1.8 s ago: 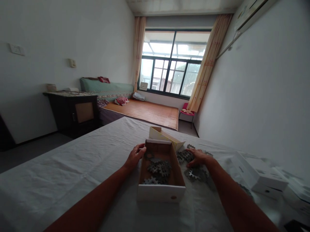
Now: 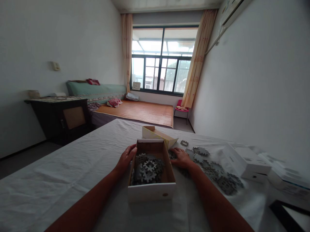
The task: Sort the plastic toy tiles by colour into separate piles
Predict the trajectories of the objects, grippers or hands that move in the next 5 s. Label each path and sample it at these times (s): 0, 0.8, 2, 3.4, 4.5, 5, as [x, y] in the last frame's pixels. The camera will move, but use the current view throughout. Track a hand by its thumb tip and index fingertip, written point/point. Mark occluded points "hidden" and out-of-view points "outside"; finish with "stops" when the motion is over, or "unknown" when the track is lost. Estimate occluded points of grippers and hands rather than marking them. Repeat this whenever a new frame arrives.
handful of grey toy tiles: [174, 157] [187, 150] hidden hidden hidden hidden
handful of grey toy tiles: hidden hidden [199, 166] [160, 170] hidden hidden
grey gear-shaped toy tiles: hidden hidden hidden hidden [197, 164] [191, 163]
right hand: [168, 162]/[170, 152] [181, 151]/[183, 148] [186, 167]/[186, 147] [165, 155]/[164, 142] [201, 176]/[195, 158] [196, 169]/[193, 157]

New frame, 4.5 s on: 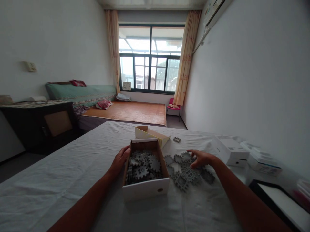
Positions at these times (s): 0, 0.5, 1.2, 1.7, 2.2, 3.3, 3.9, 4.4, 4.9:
grey gear-shaped toy tiles: [189, 158] [183, 158] [146, 159] stops
handful of grey toy tiles: hidden hidden [171, 161] [169, 162] [174, 162] [152, 172] [152, 172] [152, 172] hidden
bunch of grey toothed toy tiles: [182, 181] [182, 181] [182, 181] [182, 181] [182, 181] [180, 180] [176, 187] [157, 151] [161, 167]
few grey toothed toy tiles: hidden hidden hidden hidden hidden hidden hidden [185, 182] [185, 173]
right hand: [193, 169]/[187, 152] [188, 162]/[185, 152] [169, 158]/[167, 147] [168, 172]/[169, 164] [178, 168]/[175, 165] [186, 192]/[180, 170] [185, 191]/[177, 180] [157, 160]/[157, 151] [191, 191]/[182, 173]

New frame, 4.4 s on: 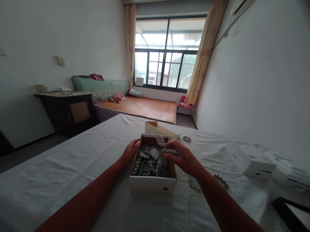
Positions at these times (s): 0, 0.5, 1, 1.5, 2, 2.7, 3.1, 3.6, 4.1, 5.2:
shoebox with yellow cartoon lid: [154, 161] [154, 161] [154, 161] [154, 161] [154, 161] [154, 161] [157, 162] [159, 162] [157, 162] [167, 165]
bunch of grey toothed toy tiles: [166, 147] [169, 164] [169, 164] [169, 164] [169, 164] [169, 164] hidden hidden hidden hidden
few grey toothed toy tiles: [195, 184] [194, 174] [219, 180] [190, 144] [190, 150] [189, 149] [157, 157] hidden hidden hidden
small grey open-frame toy tile: [186, 139] [186, 139] [186, 139] [184, 139] [188, 148] [186, 147] hidden hidden hidden hidden
left hand: [140, 142]/[143, 140] [140, 141]/[143, 140] [140, 141]/[143, 140] [140, 141]/[143, 140] [140, 141]/[143, 140] [139, 142]/[143, 141] [139, 143]/[142, 141] [138, 143]/[142, 141] [133, 142]/[139, 141] [152, 144]/[156, 149]
right hand: [166, 156]/[167, 147] [199, 193]/[190, 174] [220, 186]/[216, 176] [188, 144]/[186, 140] [187, 152]/[188, 147] [185, 148]/[190, 145] [165, 132]/[166, 132] [173, 122]/[174, 124] [178, 160]/[179, 148] unknown

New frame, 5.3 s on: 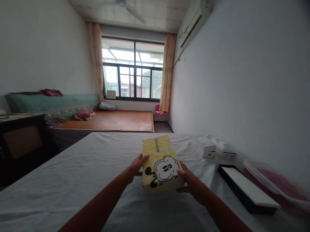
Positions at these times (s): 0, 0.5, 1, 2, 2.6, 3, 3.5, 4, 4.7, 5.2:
shoebox with yellow cartoon lid: [161, 165] [204, 167] [199, 161] stops
left hand: [149, 154]/[150, 157] [185, 164]/[184, 162] [149, 183]/[157, 182] [148, 184]/[155, 185] [147, 184]/[152, 185] [149, 186]/[154, 184] [151, 191]/[153, 186] [153, 190]/[154, 187] [150, 188]/[155, 184] [157, 179]/[158, 179]
right hand: [180, 168]/[178, 159] [218, 171]/[217, 167] [149, 173]/[146, 174] [150, 172]/[152, 179] [154, 179]/[150, 180] [157, 181]/[151, 179] [155, 179]/[152, 182] [152, 182]/[150, 183] [158, 177]/[154, 179] [160, 176]/[156, 176]

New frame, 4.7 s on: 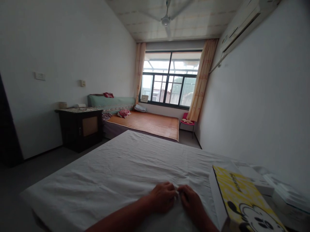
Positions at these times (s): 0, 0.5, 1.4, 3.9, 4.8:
shoebox with yellow cartoon lid: [242, 200] [242, 200] [242, 200] [92, 170] [90, 170]
left hand: [173, 202]/[178, 199] [181, 195]/[182, 195] [179, 194]/[183, 195] [76, 168]/[75, 158] [160, 203]/[168, 203]
right hand: [182, 194]/[178, 194] [185, 194]/[180, 190] [185, 192]/[179, 189] [144, 216]/[144, 194] outside

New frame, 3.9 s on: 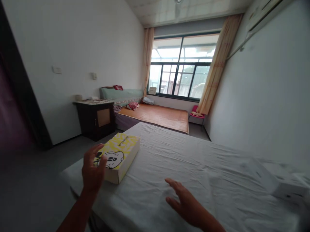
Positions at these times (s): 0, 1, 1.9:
flat black box with white insert: hidden outside [139, 163]
left hand: [104, 155]/[102, 146] [183, 191]/[192, 193] [151, 197]/[160, 200]
right hand: [169, 202]/[166, 182] outside [151, 189]/[151, 166]

